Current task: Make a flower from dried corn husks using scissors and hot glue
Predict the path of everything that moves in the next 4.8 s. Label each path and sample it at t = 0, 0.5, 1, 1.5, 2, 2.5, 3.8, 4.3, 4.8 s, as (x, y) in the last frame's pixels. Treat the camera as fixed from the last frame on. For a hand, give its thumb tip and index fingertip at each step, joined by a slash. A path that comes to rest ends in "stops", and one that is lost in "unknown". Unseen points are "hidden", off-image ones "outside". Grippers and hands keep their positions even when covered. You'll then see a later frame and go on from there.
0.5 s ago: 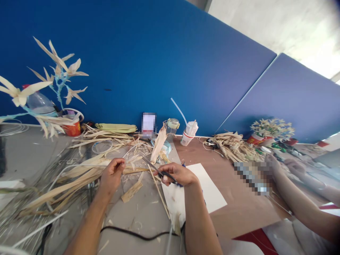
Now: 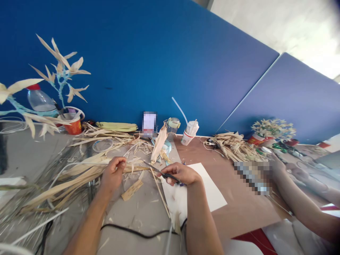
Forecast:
black-handled scissors: (160, 172) (161, 173) (161, 173) (162, 174) (160, 179) (159, 181) stops
small corn husk petal piece: (132, 161) (132, 163) (133, 163) (134, 166) (135, 170) (135, 171) stops
left hand: (126, 163)/(126, 163) (127, 163)/(127, 163) (127, 163)/(127, 163) (128, 164)/(128, 164) (132, 169)/(130, 170) (132, 171)/(130, 170) (132, 174)/(130, 173) stops
right hand: (165, 181)/(156, 176) (165, 181)/(156, 177) (165, 181)/(157, 178) (170, 183)/(159, 180) (173, 190)/(159, 186) (174, 192)/(158, 188) stops

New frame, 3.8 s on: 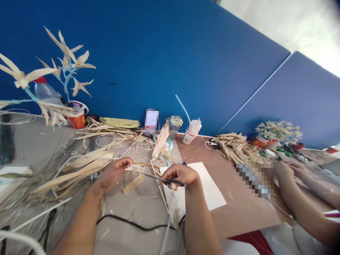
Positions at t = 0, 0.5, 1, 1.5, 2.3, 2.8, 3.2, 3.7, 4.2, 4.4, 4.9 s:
right hand: (174, 189)/(158, 186) (172, 189)/(158, 185) (173, 190)/(158, 185) (173, 190)/(158, 186) (171, 190)/(156, 187) (167, 190)/(156, 187) (166, 191)/(156, 187) (165, 190)/(157, 185) (167, 190)/(158, 185) (166, 187)/(158, 184) (166, 186)/(157, 184)

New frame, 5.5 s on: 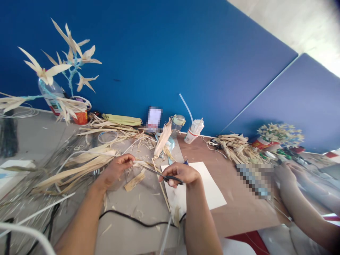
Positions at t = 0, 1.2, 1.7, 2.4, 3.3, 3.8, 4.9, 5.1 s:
small corn husk petal piece: (140, 164) (138, 167) (137, 166) (138, 168) (138, 165) (139, 165) (136, 156) (135, 151)
left hand: (135, 163)/(134, 163) (132, 168)/(133, 166) (132, 168)/(132, 166) (134, 168)/(133, 167) (134, 167)/(133, 165) (134, 167)/(133, 165) (131, 159)/(130, 157) (129, 155)/(127, 153)
right hand: (169, 185)/(159, 182) (172, 188)/(158, 184) (174, 189)/(160, 185) (168, 190)/(157, 187) (168, 187)/(157, 184) (167, 187)/(157, 185) (164, 188)/(155, 185) (153, 178)/(149, 174)

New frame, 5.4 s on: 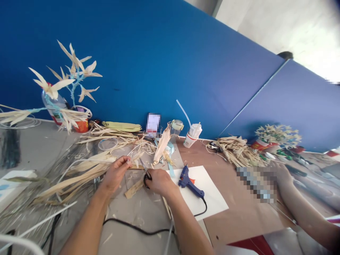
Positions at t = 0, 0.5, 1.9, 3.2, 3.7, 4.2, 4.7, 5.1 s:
black-handled scissors: (147, 176) (139, 180) (147, 181) stops
small corn husk petal piece: (137, 157) (138, 159) (147, 163) (149, 162) (150, 162) (149, 165) stops
left hand: (132, 161)/(131, 160) (135, 162)/(133, 161) (147, 173)/(148, 173) (147, 170)/(142, 172) (140, 162)/(143, 165) (145, 171)/(147, 173) (147, 175)/(148, 175) (147, 172)/(148, 174)
right hand: (148, 179)/(148, 177) (142, 185)/(143, 173) (147, 164)/(148, 167) (149, 163)/(150, 165) (151, 161)/(153, 163) (149, 164)/(149, 166) stops

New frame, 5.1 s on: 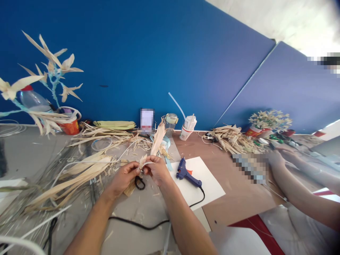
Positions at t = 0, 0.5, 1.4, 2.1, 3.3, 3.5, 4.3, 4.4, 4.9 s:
small corn husk petal piece: (143, 162) (143, 161) (144, 162) (142, 160) (151, 156) (150, 157) (143, 159) stops
left hand: (143, 169)/(144, 170) (142, 170)/(143, 169) (143, 169)/(143, 170) (141, 165)/(142, 169) (127, 158)/(125, 157) (135, 160)/(135, 160) (139, 164)/(139, 167) stops
right hand: (143, 161)/(144, 163) (144, 162)/(145, 162) (143, 161)/(144, 162) (143, 158)/(145, 160) (149, 157)/(152, 155) (147, 158)/(150, 157) (143, 159)/(145, 160) stops

